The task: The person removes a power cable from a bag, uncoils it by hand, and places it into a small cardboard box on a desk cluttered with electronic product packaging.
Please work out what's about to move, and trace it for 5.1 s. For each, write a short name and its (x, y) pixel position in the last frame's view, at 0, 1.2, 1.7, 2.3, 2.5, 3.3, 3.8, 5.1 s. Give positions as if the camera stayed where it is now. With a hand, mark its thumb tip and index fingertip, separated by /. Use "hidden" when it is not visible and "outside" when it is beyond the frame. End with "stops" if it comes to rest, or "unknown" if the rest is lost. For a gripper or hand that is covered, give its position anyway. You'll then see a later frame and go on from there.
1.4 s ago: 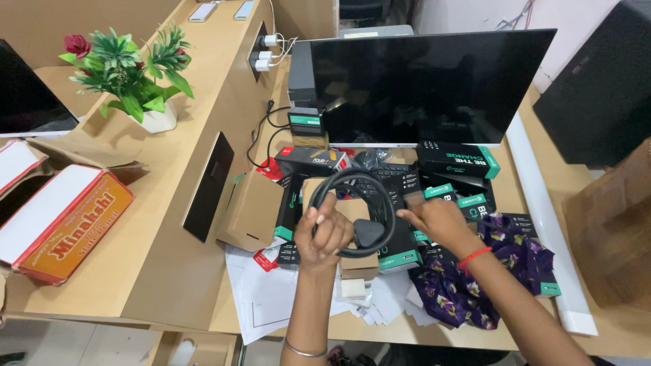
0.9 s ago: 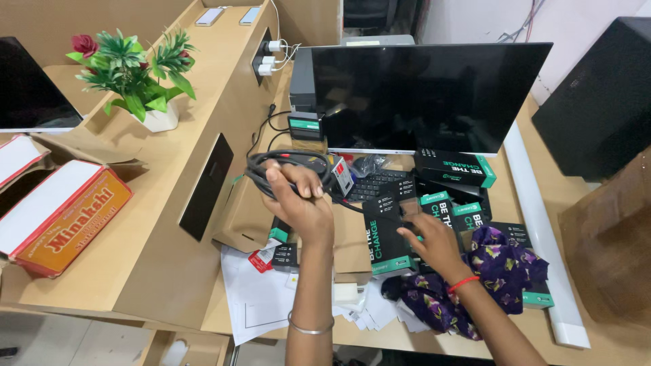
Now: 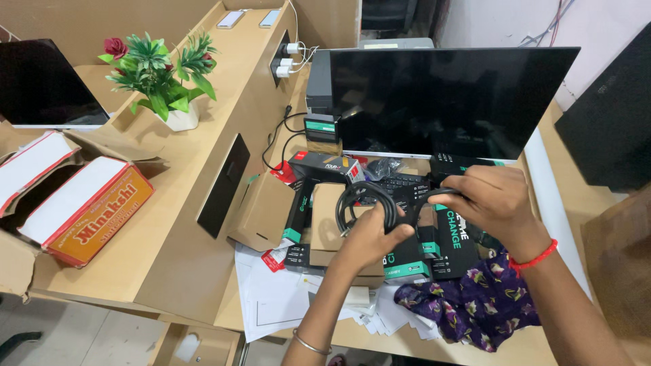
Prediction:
black power cable: (368, 206) (382, 214) (334, 196) (330, 206) (333, 204) (407, 259) (394, 262) (426, 302)
left hand: (408, 221)/(396, 213) (383, 222)/(384, 231) (337, 187)/(346, 191) (371, 209)/(364, 210) (377, 209)/(366, 210) (442, 306)/(429, 263) (423, 304)/(406, 289) (399, 313)/(422, 293)
right hand: (431, 200)/(449, 185) (407, 196)/(406, 202) (379, 241)/(384, 243) (375, 275)/(370, 253) (391, 280)/(381, 260) (435, 266)/(424, 258) (446, 289)/(436, 244) (474, 328)/(445, 315)

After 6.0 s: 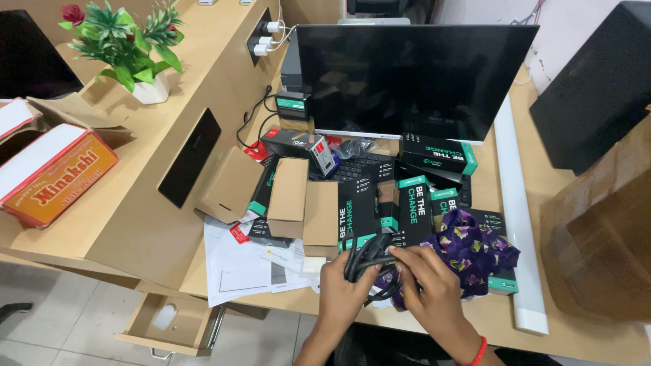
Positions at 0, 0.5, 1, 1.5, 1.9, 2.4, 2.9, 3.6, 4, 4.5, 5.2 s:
black power cable: (372, 266) (389, 286) (390, 286) (454, 317) outside outside (625, 236) hidden hidden hidden hidden
purple floral cloth: (466, 252) (466, 252) (466, 252) (466, 252) (466, 252) (466, 252) (466, 252) (466, 252) (445, 262) (411, 267) (367, 272)
left hand: (381, 268)/(372, 260) (366, 286)/(378, 266) (377, 275)/(379, 247) (450, 304)/(459, 262) outside outside outside/(650, 200) (450, 268)/(440, 236) (392, 293)/(387, 268) (365, 301)/(358, 266) (355, 275)/(355, 253)
right hand: (400, 265)/(393, 245) (406, 286)/(393, 242) (405, 276)/(408, 261) (448, 306)/(468, 258) outside outside (601, 198)/(610, 171) (635, 196)/(632, 192) (428, 279)/(436, 231) (435, 264)/(434, 256) (368, 284)/(376, 247)

